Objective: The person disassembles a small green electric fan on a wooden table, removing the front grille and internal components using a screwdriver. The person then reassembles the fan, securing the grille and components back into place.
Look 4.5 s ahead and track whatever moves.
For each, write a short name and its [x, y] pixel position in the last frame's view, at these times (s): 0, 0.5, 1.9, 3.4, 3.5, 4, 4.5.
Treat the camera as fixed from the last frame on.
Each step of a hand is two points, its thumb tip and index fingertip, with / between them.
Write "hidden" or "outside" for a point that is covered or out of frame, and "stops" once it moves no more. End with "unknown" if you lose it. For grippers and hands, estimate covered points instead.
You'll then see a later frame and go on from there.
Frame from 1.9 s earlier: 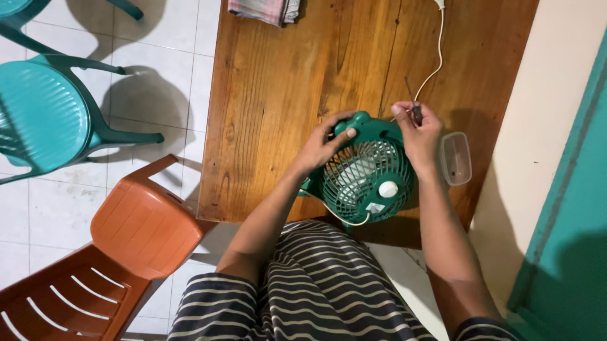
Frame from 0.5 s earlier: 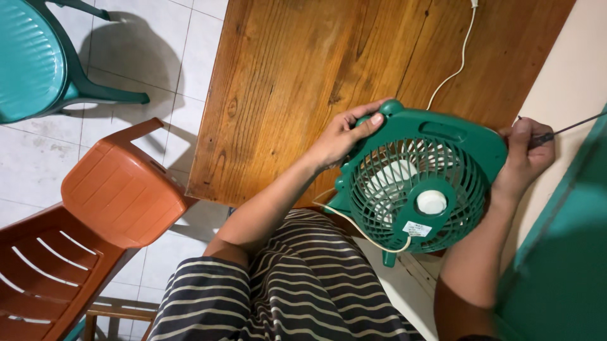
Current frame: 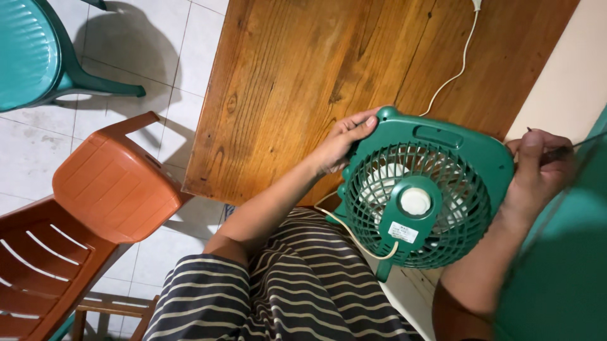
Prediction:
small green electric fan: [424, 189] [425, 189] [378, 183] [370, 120] [366, 95] [334, 79] [326, 94]
screwdriver: [567, 149] [558, 144] [403, 136] [528, 169] [500, 171] [386, 146] [393, 145]
left hand: [372, 120]/[388, 110] [377, 124]/[393, 112] [375, 131]/[379, 119] [307, 79]/[312, 95] [294, 75]/[309, 75] [265, 74]/[284, 66] [258, 78]/[271, 73]
right hand: [530, 143]/[529, 148] [527, 135]/[523, 140] [387, 136]/[395, 130] [515, 158]/[487, 171] [479, 167]/[474, 164] [380, 145]/[382, 137] [384, 142]/[388, 138]

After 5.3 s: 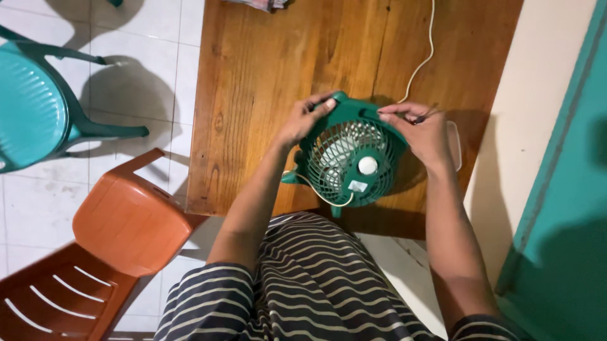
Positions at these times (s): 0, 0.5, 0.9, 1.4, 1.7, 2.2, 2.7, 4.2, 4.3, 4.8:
small green electric fan: [351, 154] [352, 167] [353, 168] [354, 168] [354, 168] [347, 160] [343, 160] [346, 155] [346, 152] [352, 148]
screwdriver: [422, 117] [379, 114] [374, 114] [371, 106] [374, 105] [384, 113] [355, 119] [363, 115] [366, 113] [355, 112]
left hand: [332, 102]/[339, 92] [344, 114]/[350, 106] [347, 117]/[352, 108] [348, 117]/[354, 108] [348, 117]/[354, 107] [328, 109]/[332, 102] [315, 123]/[312, 112] [321, 118]/[316, 105] [322, 116]/[317, 105] [326, 116]/[320, 104]
right hand: [384, 116]/[384, 111] [357, 120]/[359, 113] [357, 119]/[360, 113] [356, 122]/[359, 113] [358, 120]/[362, 112] [379, 113]/[375, 102] [369, 126]/[365, 112] [369, 120]/[368, 110] [370, 122]/[370, 112] [359, 118]/[361, 110]

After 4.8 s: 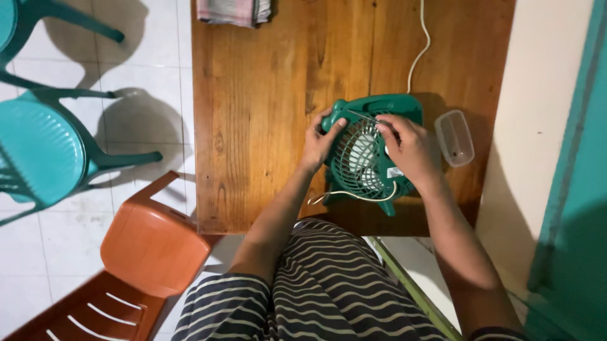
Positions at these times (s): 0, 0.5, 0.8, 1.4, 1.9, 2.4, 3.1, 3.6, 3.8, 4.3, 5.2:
small green electric fan: [372, 152] [370, 154] [369, 154] [370, 157] [370, 162] [370, 163] [371, 161] [372, 160] [372, 160] stops
screwdriver: [374, 120] [360, 119] [360, 120] [358, 119] [358, 116] [357, 111] [367, 120] [360, 125] [355, 121] stops
right hand: [378, 127]/[380, 118] [367, 125]/[369, 117] [364, 127]/[365, 119] [359, 127]/[365, 123] [353, 124]/[360, 105] [356, 110]/[359, 101] [371, 125]/[369, 116] [361, 134]/[365, 122] [353, 129]/[368, 124] [357, 126]/[357, 117] [354, 123]/[366, 117]

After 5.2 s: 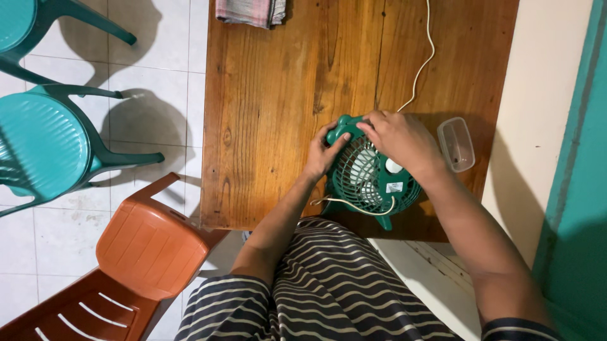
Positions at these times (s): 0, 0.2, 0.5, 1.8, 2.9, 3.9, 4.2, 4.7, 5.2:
right hand: [359, 126]/[371, 121] [357, 124]/[373, 116] [361, 128]/[359, 118] [359, 127]/[366, 123] [360, 128]/[371, 127] [358, 137]/[364, 125] [363, 128]/[371, 123] [363, 121]/[381, 126] [365, 130]/[378, 123]

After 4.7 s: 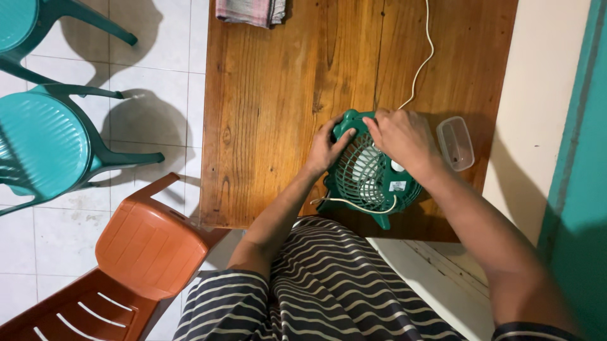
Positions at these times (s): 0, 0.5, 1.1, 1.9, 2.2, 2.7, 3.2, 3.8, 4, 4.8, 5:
small green electric fan: [375, 167] [374, 168] [373, 167] [375, 172] [370, 167] [367, 163] [361, 161] [361, 161] [356, 164] [355, 168] [354, 169]
screwdriver: [368, 119] [370, 123] [369, 119] [381, 129] [394, 110] [391, 142] [402, 123] [406, 128] [390, 130] [361, 131] [360, 133]
left hand: [352, 133]/[344, 115] [351, 133]/[344, 118] [352, 133]/[342, 116] [359, 137]/[347, 119] [343, 132]/[334, 119] [334, 128]/[335, 115] [316, 135]/[332, 128] [321, 134]/[327, 119] [336, 141]/[324, 120] [329, 134]/[325, 115] [330, 134]/[327, 114]
right hand: [364, 120]/[383, 126] [367, 129]/[379, 122] [367, 120]/[381, 126] [379, 129]/[395, 145] [379, 137]/[404, 132] [347, 180]/[391, 129] [354, 163]/[395, 126] [358, 166]/[397, 129] [382, 143]/[392, 126] [363, 140]/[366, 129] [363, 141]/[365, 130]

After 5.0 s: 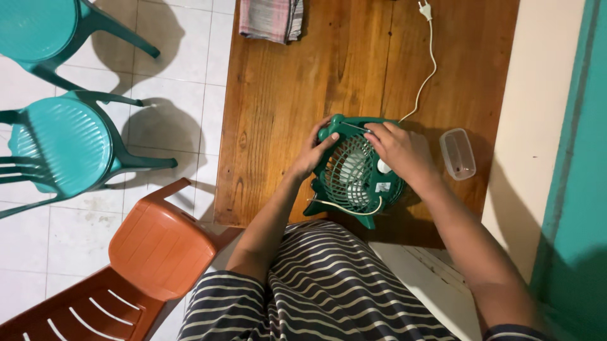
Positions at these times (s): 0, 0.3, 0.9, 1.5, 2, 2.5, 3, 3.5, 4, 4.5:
small green electric fan: [358, 169] [359, 174] [360, 177] [360, 177] stops
left hand: [336, 135]/[334, 118] [342, 139]/[338, 123] [345, 144]/[336, 127] [343, 146]/[336, 127] [347, 149]/[339, 130] stops
right hand: [366, 137]/[369, 128] [371, 144]/[370, 128] [357, 135]/[356, 123] [360, 136]/[362, 126] [355, 134]/[365, 129] [359, 141]/[352, 128] [357, 137]/[359, 126] [351, 134]/[367, 128] [356, 134]/[355, 122] [355, 135]/[358, 125]

